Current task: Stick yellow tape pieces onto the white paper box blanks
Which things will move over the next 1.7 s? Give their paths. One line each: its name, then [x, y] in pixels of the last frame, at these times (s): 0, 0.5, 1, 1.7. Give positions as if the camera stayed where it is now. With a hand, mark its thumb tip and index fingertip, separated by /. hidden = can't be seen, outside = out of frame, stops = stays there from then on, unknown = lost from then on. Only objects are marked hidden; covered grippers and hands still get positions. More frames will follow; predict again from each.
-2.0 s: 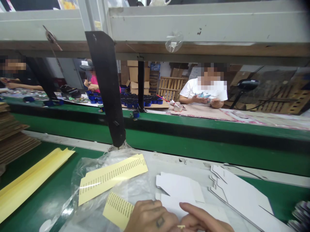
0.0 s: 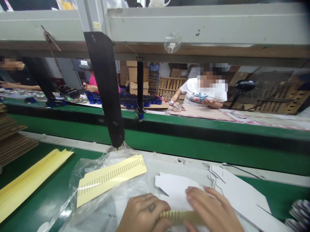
yellow tape strip sheet: [178, 217] [176, 222] stops
white paper box blank: [177, 190] [177, 190] [177, 190] [175, 202]
left hand: [167, 211]/[167, 215] [176, 229]/[173, 219] [179, 223]/[168, 220] [180, 222]/[167, 218]

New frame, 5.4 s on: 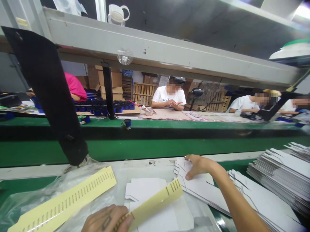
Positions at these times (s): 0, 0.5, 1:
white paper box blank: [203, 187] [204, 187] [202, 194]
right hand: [190, 180]/[185, 159] [189, 182]/[184, 161] [170, 165]/[166, 156]

